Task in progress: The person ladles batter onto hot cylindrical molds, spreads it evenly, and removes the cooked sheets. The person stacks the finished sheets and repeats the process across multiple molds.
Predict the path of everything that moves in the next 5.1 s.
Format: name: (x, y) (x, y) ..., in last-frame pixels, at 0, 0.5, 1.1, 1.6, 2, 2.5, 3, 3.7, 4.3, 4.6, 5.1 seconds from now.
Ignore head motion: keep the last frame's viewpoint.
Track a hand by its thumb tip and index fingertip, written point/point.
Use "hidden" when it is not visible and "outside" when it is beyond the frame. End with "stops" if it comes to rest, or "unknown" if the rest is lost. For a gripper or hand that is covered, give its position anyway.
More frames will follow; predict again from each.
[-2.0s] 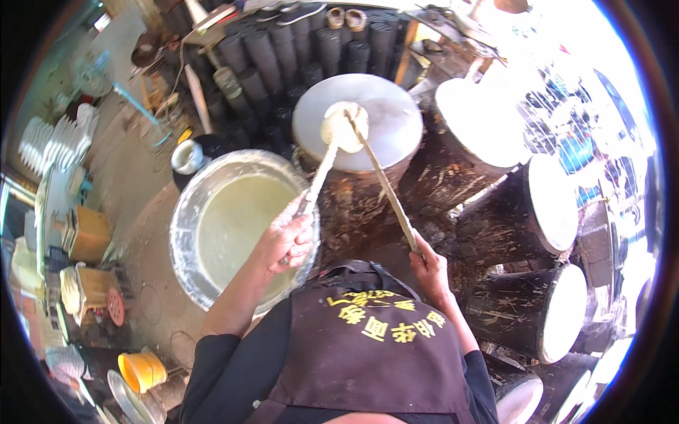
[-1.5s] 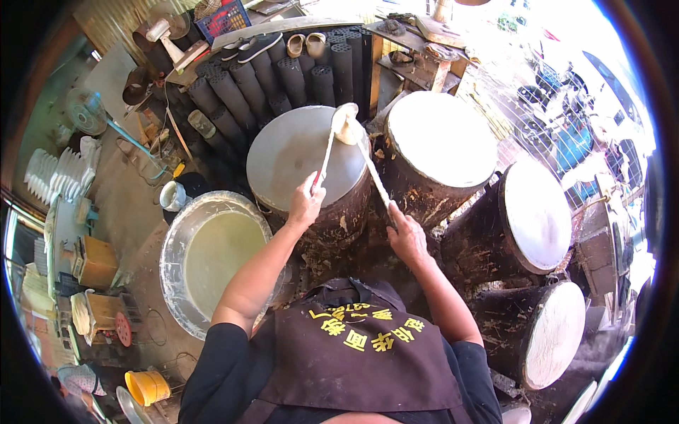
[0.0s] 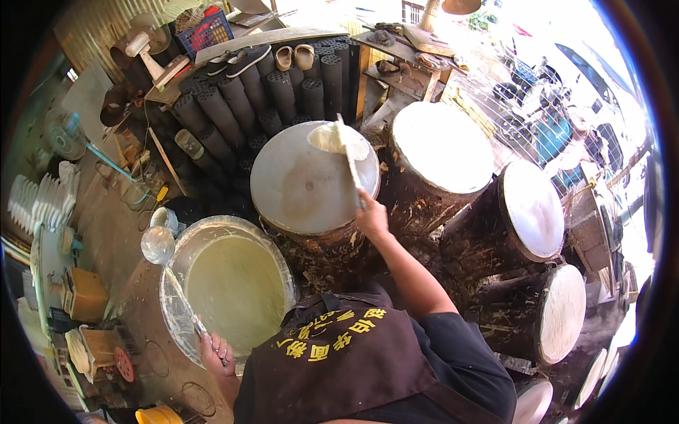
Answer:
long-handled metal ladle: (173, 279) (170, 278) (159, 297) (179, 311) (188, 316) (194, 313) (200, 314) (208, 308) (207, 314) (208, 310) (209, 293)
long flat spreading stick: (350, 159) (328, 154) (318, 151) (345, 131) (324, 136) (317, 137) (294, 160) (298, 150) (304, 186) (300, 174) (344, 159)
left hand: (202, 334)/(198, 320) (192, 335)/(192, 318) (203, 355)/(197, 336) (218, 355)/(216, 340) (226, 356)/(224, 342) (232, 357)/(229, 342) (237, 355)/(237, 341) (245, 353)/(244, 338) (246, 356)/(246, 341) (249, 355)/(248, 341) (237, 343)/(239, 328)
right hand: (359, 207)/(360, 189) (345, 194)/(341, 177) (350, 182)/(343, 169) (361, 170)/(352, 155) (354, 170)/(346, 157) (344, 169)/(335, 159) (343, 176)/(329, 165) (349, 165)/(334, 160) (361, 166)/(351, 166) (358, 161)/(346, 161) (394, 222)/(386, 210)

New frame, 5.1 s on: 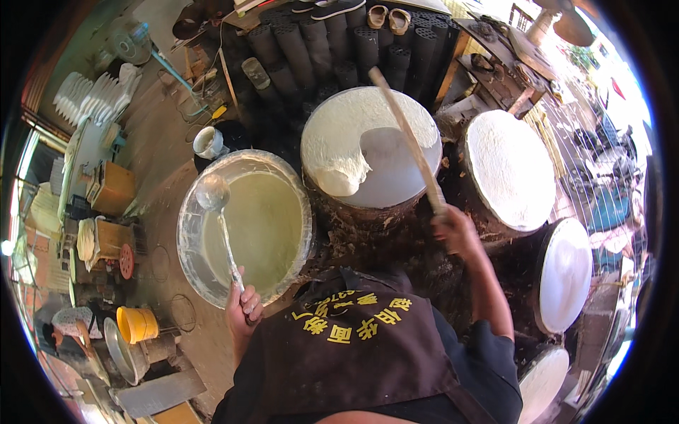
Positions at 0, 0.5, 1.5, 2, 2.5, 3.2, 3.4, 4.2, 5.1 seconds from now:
long-handled metal ladle: (224, 227) (201, 222) (229, 218) (234, 216) (237, 210) (259, 201) (262, 203) (333, 158) (338, 168)
long flat spreading stick: (408, 140) (348, 198) (412, 177) (402, 169) (401, 138) (394, 145) (426, 134) (391, 171) (400, 169)
left hand: (233, 283)/(241, 269) (206, 276)/(213, 261) (224, 273)/(234, 259) (228, 281)/(241, 264) (226, 286)/(241, 267) (234, 281)/(253, 262) (237, 285)/(256, 266) (320, 210)/(321, 200) (291, 234)/(310, 233)
right hand: (434, 225)/(431, 209) (360, 249)/(364, 230) (421, 235)/(426, 218) (433, 214)/(433, 196) (422, 200)/(426, 183) (405, 194)/(404, 170) (431, 180)/(429, 158) (401, 219)/(404, 197) (410, 226)/(410, 201)

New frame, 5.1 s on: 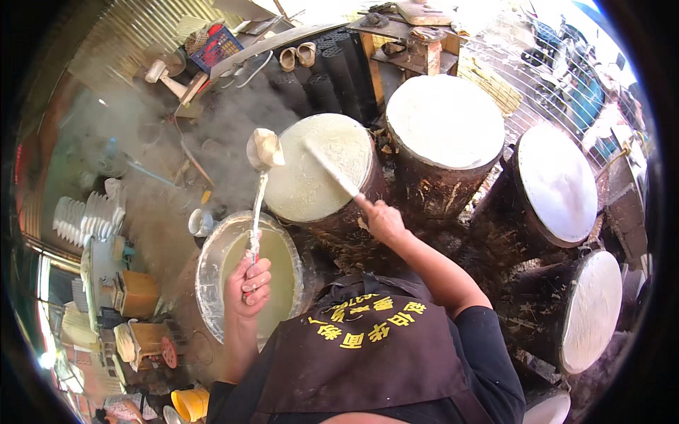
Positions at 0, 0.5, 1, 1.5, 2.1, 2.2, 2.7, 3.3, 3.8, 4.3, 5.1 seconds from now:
long-handled metal ladle: (260, 193) (318, 198) (503, 225) (588, 206) (582, 111) (582, 117) (496, 75) (481, 74) (472, 73) (487, 70) (491, 85)
long flat spreading stick: (336, 175) (363, 235) (505, 266) (588, 237) (569, 240) (574, 245) (577, 206) (568, 177) (563, 164) (562, 173) (555, 172)
left hand: (247, 254)/(259, 247) (285, 248)/(295, 234) (455, 255)/(469, 242) (566, 229)/(568, 221) (556, 147)/(558, 130) (552, 146)/(552, 137) (450, 138)/(461, 128) (426, 139)/(448, 132) (423, 139)/(441, 130) (449, 153)/(464, 143) (463, 181)/(472, 164)
right hand: (370, 217)/(358, 196) (376, 290)/(380, 261) (472, 335)/(493, 318) (554, 288)/(572, 273) (544, 270)/(561, 261) (543, 268)/(560, 261) (554, 229)/(565, 222) (557, 204)/(564, 194) (557, 203)/(564, 189) (561, 205)/(564, 190) (565, 211)/(565, 194)

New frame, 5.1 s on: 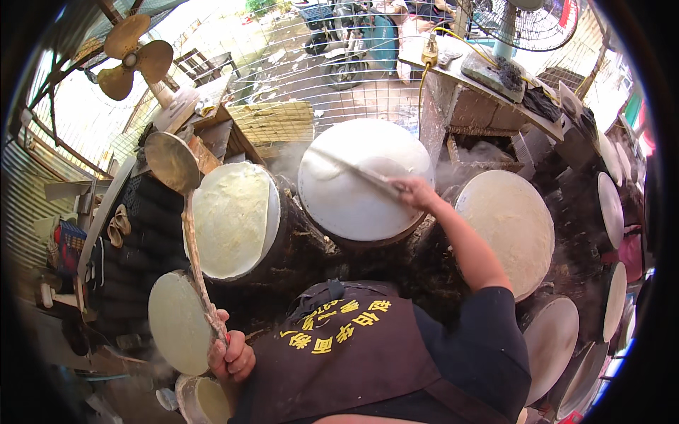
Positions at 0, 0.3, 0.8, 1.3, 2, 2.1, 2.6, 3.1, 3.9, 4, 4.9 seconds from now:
long-handled metal ladle: (190, 226) (191, 229) (189, 231) (185, 233) (210, 217) (212, 219) (231, 230) (249, 229) (285, 213) (285, 210) (295, 206)
long flat spreading stick: (359, 172) (356, 184) (361, 182) (377, 171) (364, 204) (322, 215) (391, 227) (393, 222) (407, 206) (416, 189) (430, 178)
left hand: (215, 342)/(220, 313) (218, 349)/(222, 319) (221, 351)/(224, 320) (224, 356)/(224, 325) (214, 337)/(227, 305) (213, 335)/(226, 304) (211, 330)/(229, 299) (215, 333)/(235, 303) (240, 335)/(262, 300) (239, 332)/(264, 298) (250, 326)/(274, 296)
right hand: (397, 193)/(385, 179) (413, 195)/(399, 187) (422, 182)/(410, 179) (432, 180)/(420, 176) (386, 265)/(385, 239) (345, 260)/(347, 237) (398, 277)/(400, 257) (405, 277)/(410, 258) (417, 249)/(422, 230) (421, 228)/(426, 211) (420, 220)/(425, 198)

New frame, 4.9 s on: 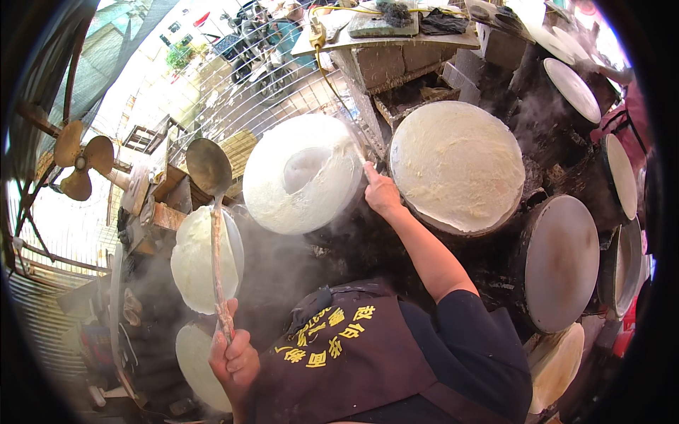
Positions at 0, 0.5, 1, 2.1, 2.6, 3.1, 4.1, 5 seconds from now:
long-handled metal ladle: (216, 223) (236, 214) (232, 223) (239, 235) (256, 246) (268, 215) (235, 282) (260, 267)
long flat spreading stick: (356, 145) (331, 174) (343, 211) (295, 185) (328, 193) (334, 222) (330, 226) (416, 187)
left hand: (216, 332)/(231, 303) (225, 326)/(243, 297) (223, 330)/(242, 302) (236, 332)/(255, 307) (256, 294)/(268, 280) (275, 254)/(275, 244) (229, 337)/(240, 318) (240, 327)/(253, 310)
right hand: (365, 188)/(361, 166) (354, 203)/(346, 184) (389, 265)/(379, 242) (334, 211)/(327, 202) (386, 209)/(368, 199) (370, 270)/(365, 248) (365, 269)/(352, 250) (428, 247)/(431, 218)

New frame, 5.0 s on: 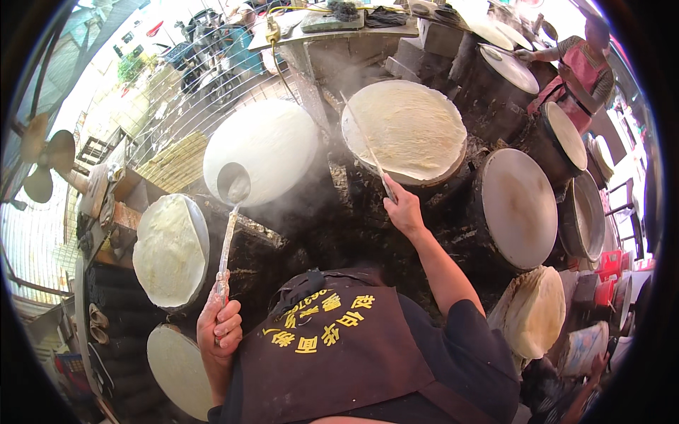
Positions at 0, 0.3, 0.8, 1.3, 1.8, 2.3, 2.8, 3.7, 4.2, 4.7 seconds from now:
long-handled metal ladle: (230, 227) (238, 225) (238, 232) (229, 235) (234, 240) (216, 261) (211, 301) (188, 356) (177, 369) (172, 337)
long flat spreading stick: (369, 148) (357, 139) (360, 154) (360, 140) (360, 133) (362, 168) (234, 254) (233, 414) (234, 419) (209, 406)
round thin cooked sheet: (170, 250) (170, 250) (170, 250) (170, 250) (170, 250) (170, 250) (170, 250) (172, 258) (181, 261) (266, 293)
left hand: (214, 296)/(226, 275) (221, 294)/(231, 276) (224, 303)/(229, 293) (219, 309)/(223, 295) (223, 312)/(228, 297) (215, 330)/(218, 316) (223, 353)/(225, 336) (226, 402)/(221, 388) (229, 416)/(222, 402) (199, 399)/(213, 398)
right hand: (387, 202)/(386, 175) (390, 196)/(383, 175) (395, 221)/(387, 196) (389, 192)/(382, 172) (383, 181)/(379, 163) (405, 233)/(397, 206) (289, 291)/(263, 273) (207, 236)/(199, 237) (223, 259)/(219, 260) (304, 300)/(309, 299)

